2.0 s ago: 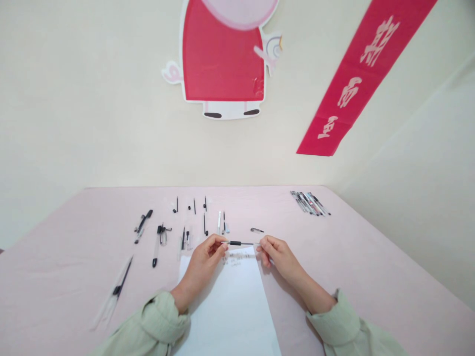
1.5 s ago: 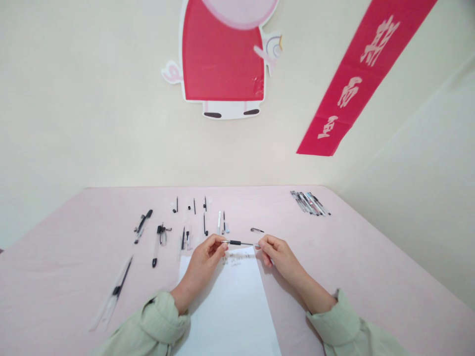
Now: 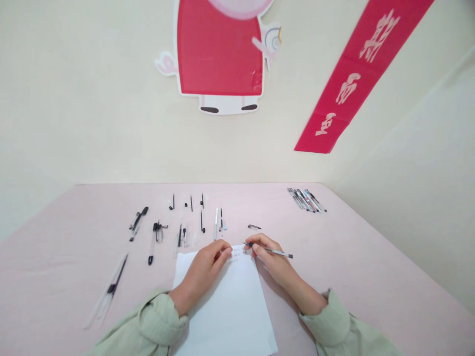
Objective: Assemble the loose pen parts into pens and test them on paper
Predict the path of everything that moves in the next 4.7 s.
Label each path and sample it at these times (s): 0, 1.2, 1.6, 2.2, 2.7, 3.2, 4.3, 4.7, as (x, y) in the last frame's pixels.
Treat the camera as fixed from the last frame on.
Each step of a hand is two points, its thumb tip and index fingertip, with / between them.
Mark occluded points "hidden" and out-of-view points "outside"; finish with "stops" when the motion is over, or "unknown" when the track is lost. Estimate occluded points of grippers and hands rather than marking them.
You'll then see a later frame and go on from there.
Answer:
right hand: (253, 246)/(248, 245) (249, 253)/(252, 259) stops

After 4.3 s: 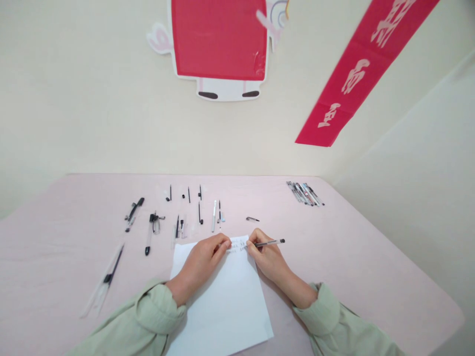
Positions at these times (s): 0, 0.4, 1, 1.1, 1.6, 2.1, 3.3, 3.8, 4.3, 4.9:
clear pen with black grip: (265, 243) (265, 243) (265, 243) (265, 244) (266, 242) (266, 244) (253, 252) (265, 240) (259, 230) (254, 230)
clear pen cap with black clip: (253, 219) (253, 219) (253, 219) (253, 219) (253, 219) (253, 219) (234, 234) (226, 232) (226, 229) (228, 236)
left hand: (229, 244)/(230, 251) (228, 244)/(230, 251) (228, 244)/(231, 251) (228, 244)/(231, 251) (228, 244)/(230, 251) (229, 244)/(231, 251) (228, 242)/(229, 233) (226, 237)/(228, 236) (224, 235)/(226, 233) (229, 240)/(231, 244)
right hand: (250, 244)/(252, 250) (250, 244)/(252, 249) (250, 243)/(253, 249) (250, 243)/(253, 249) (250, 244)/(252, 250) (251, 243)/(254, 249) (242, 237)/(235, 235) (249, 226)/(238, 220) (247, 224)/(250, 231) (244, 227)/(243, 233)

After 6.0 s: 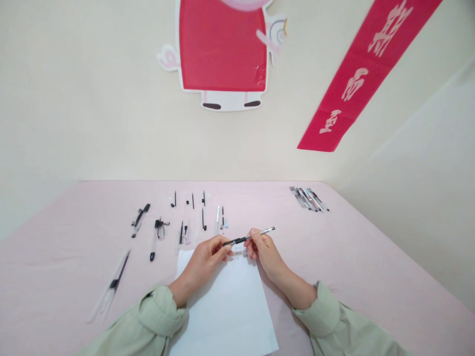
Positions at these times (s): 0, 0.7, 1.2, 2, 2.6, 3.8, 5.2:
clear pen with black grip: (252, 235) (235, 235) (291, 205) (298, 196) (294, 197) stops
clear pen cap with black clip: (229, 243) (220, 237) (283, 198) (291, 191) (291, 190) hidden hidden
left hand: (230, 247)/(231, 253) (226, 240)/(226, 237) (221, 235)/(222, 226) (227, 239)/(231, 240) (230, 242)/(233, 248) (216, 240)/(222, 239) (227, 249)/(228, 253)
right hand: (252, 229)/(245, 246) (250, 232)/(248, 234) (292, 213)/(291, 212) (303, 210)/(297, 207) (301, 208)/(299, 206) (227, 218)/(228, 218) (220, 212)/(224, 213)

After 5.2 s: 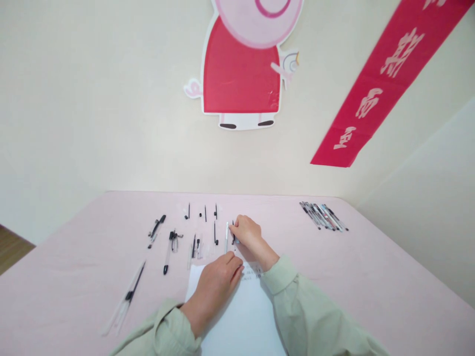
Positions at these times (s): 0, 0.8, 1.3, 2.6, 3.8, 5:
black ink refill: (234, 233) (234, 239) (235, 240) (221, 263) (227, 269) (227, 263)
left hand: (239, 267)/(240, 272) (237, 265)/(239, 271) (237, 265)/(239, 270) (224, 245)/(222, 259) (233, 253)/(224, 267) (234, 252)/(226, 267)
right hand: (233, 226)/(236, 228) (234, 230)/(235, 230) (233, 225)/(235, 226) (238, 242)/(231, 242) (236, 240)/(236, 236) (234, 240)/(235, 240)

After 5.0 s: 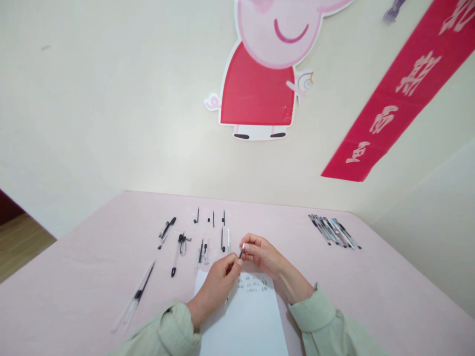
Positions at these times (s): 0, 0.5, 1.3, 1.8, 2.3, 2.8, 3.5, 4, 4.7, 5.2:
black ink refill: (235, 270) (236, 274) (226, 262) (212, 235) (203, 226) (203, 226) (216, 233) (222, 231) hidden hidden
white pen barrel: (229, 239) (229, 239) (235, 241) (245, 235) (244, 237) (243, 237) (239, 240) (240, 241) (237, 243) (237, 244)
small pen tip cone: (243, 246) (242, 250) (215, 236) (199, 228) (191, 223) (190, 223) (204, 229) (211, 227) (223, 238) (223, 238)
left hand: (242, 260)/(232, 275) (243, 260)/(237, 276) (231, 247)/(228, 261) (215, 232)/(218, 240) (205, 223)/(208, 228) (206, 223)/(209, 228) (222, 232)/(224, 235) (214, 227)/(215, 229) (226, 238)/(228, 238) (225, 238)/(227, 237)
right hand: (242, 248)/(243, 248) (240, 248)/(243, 252) (239, 252)/(237, 252) (251, 241)/(244, 238) (251, 241)/(243, 240) (249, 243)/(241, 240) (243, 245)/(233, 241) (244, 244)/(234, 239) (239, 247)/(236, 246) (237, 248)/(237, 248)

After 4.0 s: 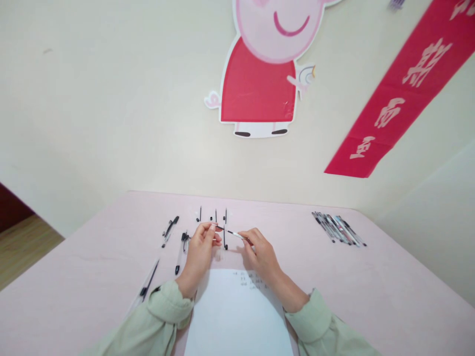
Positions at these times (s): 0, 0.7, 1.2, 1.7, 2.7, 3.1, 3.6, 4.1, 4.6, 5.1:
small pen tip cone: (214, 225) (226, 236) (225, 236) (226, 237) (225, 236) (225, 236) (223, 234) (222, 232) (222, 232) (226, 233)
left hand: (216, 225)/(218, 227) (229, 236)/(230, 236) (227, 236)/(229, 235) (228, 236)/(229, 236) (227, 235)/(227, 237) (228, 234)/(228, 240) (225, 232)/(225, 235) (223, 231)/(224, 234) (223, 231)/(224, 234) (227, 233)/(228, 238)
right hand: (247, 242)/(237, 237) (242, 244)/(238, 244) (240, 246)/(239, 246) (239, 245)/(238, 249) (238, 246)/(238, 249) (238, 245)/(237, 252) (246, 236)/(237, 244) (251, 231)/(244, 239) (250, 231)/(244, 239) (259, 225)/(249, 229)

